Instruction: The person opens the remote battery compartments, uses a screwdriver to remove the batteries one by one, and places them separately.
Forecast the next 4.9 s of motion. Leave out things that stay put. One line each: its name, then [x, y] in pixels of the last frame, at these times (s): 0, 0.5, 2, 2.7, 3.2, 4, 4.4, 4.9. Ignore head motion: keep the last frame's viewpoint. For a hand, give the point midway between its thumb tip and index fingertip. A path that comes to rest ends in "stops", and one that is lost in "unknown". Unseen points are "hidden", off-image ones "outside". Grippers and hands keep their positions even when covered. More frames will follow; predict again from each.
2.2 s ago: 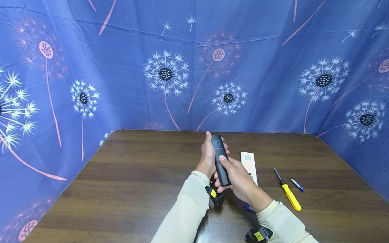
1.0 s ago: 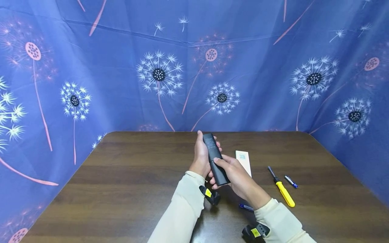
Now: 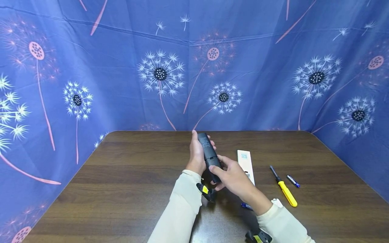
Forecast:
black battery cover: [214, 169] [213, 168] [220, 165] [223, 167] [225, 173] [227, 183] [226, 190] [225, 195]
right hand: [215, 162] [212, 168] [222, 164] [225, 166] [225, 173] [228, 185] [228, 192] [226, 198]

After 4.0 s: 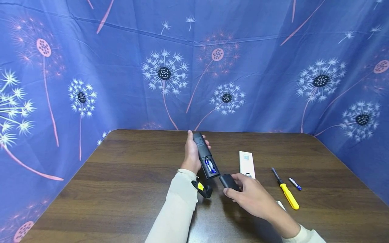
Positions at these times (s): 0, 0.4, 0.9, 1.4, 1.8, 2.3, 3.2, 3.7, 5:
black battery cover: [229, 184] [228, 191] [226, 195] [225, 198] [224, 200] [224, 203] stops
right hand: [230, 186] [230, 192] [228, 198] [226, 203] [226, 205] [227, 209] [228, 200] [236, 193] [270, 193]

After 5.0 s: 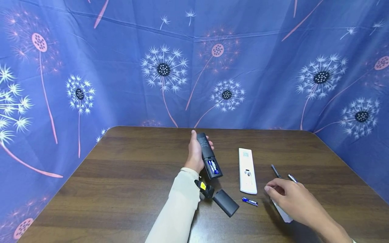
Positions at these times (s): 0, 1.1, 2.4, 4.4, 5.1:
right hand: [270, 190] [284, 183] [290, 187] [292, 183] [291, 179]

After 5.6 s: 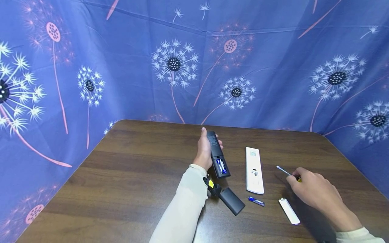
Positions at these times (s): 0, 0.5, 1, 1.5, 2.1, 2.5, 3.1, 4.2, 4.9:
yellow-handled screwdriver: [298, 180] [295, 180] [291, 180] [284, 181] [276, 180] [270, 183] [267, 185] [256, 186] [253, 186]
left hand: [214, 132] [214, 132] [214, 131] [215, 132] [217, 132] [218, 131] [219, 132] [223, 134] [227, 135]
right hand: [297, 178] [293, 178] [288, 179] [279, 179] [269, 179] [262, 182] [259, 185] [248, 188] [245, 188]

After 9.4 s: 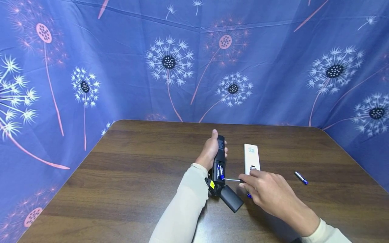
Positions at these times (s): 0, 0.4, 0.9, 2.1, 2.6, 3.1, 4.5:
blue and silver battery: [222, 173] [222, 173] [223, 175] [225, 181] [226, 181] [229, 180] [241, 187]

